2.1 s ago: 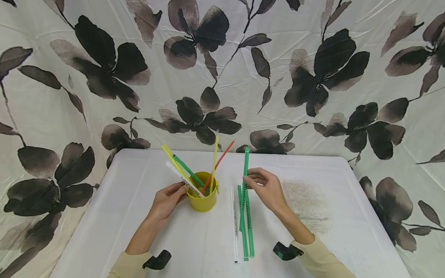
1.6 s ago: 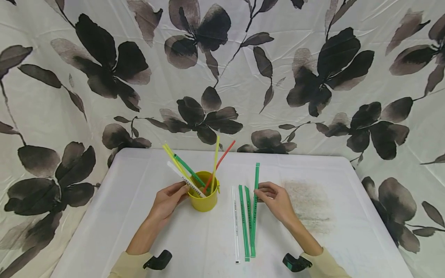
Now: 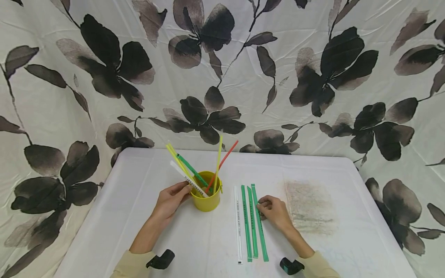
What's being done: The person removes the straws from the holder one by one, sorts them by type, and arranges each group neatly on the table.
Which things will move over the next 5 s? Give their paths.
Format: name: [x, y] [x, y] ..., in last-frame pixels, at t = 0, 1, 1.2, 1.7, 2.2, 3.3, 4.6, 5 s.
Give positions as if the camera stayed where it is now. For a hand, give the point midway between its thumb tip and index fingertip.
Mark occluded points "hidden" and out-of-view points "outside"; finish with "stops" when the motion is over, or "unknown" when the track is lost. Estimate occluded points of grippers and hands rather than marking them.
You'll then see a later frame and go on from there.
white wrapped straw: [189, 180] [189, 180] [189, 180] [189, 180] [189, 180] [182, 173] [191, 175] [196, 171]
right hand: [250, 203] [249, 186] [245, 183] [226, 174] [211, 171] [179, 174] [183, 171] [187, 169]

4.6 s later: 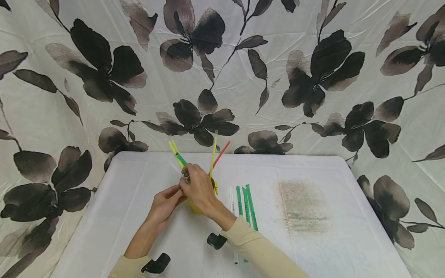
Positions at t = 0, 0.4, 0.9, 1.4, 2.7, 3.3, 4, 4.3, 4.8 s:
white wrapped straw: [186, 178] [191, 174] [197, 170] [206, 163] [240, 178] [253, 191] [263, 209] [264, 215] [261, 221]
right hand: [177, 175] [182, 173] [190, 163] [201, 154] [238, 162] [251, 174] [258, 190] [257, 196] [252, 201]

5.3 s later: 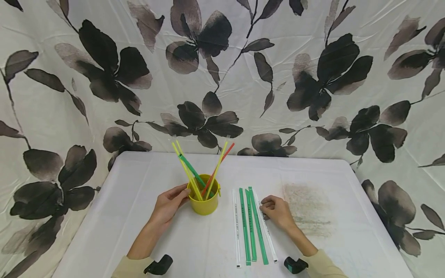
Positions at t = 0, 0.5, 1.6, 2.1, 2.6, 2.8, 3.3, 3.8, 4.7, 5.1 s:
white wrapped straw: [264, 224] [259, 204] stops
right hand: [254, 204] [254, 197] [231, 172] [210, 169] [196, 170] [192, 172] [189, 172] [190, 172] [188, 171] [190, 164]

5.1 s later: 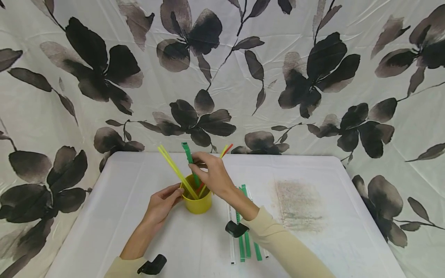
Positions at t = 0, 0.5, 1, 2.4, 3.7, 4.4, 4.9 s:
green wrapped straw: [192, 164] [205, 159] [231, 171] [267, 212] [264, 219] stops
right hand: [183, 163] [199, 152] [225, 161] [257, 196] [255, 198] [246, 176] [229, 169]

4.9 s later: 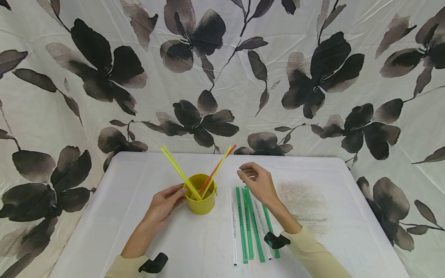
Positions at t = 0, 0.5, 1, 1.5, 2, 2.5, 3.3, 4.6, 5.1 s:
yellow straw: [216, 172] [216, 172] [215, 172] [217, 171] [223, 168] [238, 162] [268, 170] [299, 206] [301, 218]
right hand: [232, 170] [220, 167] [211, 167] [212, 166] [221, 158] [239, 151] [269, 156] [290, 185] [288, 195]

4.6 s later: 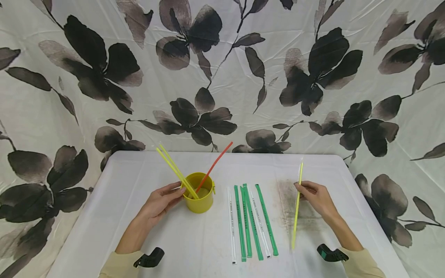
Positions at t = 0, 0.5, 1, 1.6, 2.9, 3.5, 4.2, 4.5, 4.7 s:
yellow straw: [298, 204] [300, 216] [296, 219] [294, 219] [295, 216] stops
right hand: [289, 183] [287, 193] [283, 196] [284, 190] [254, 158] [231, 156] [209, 159] [204, 164] [202, 162]

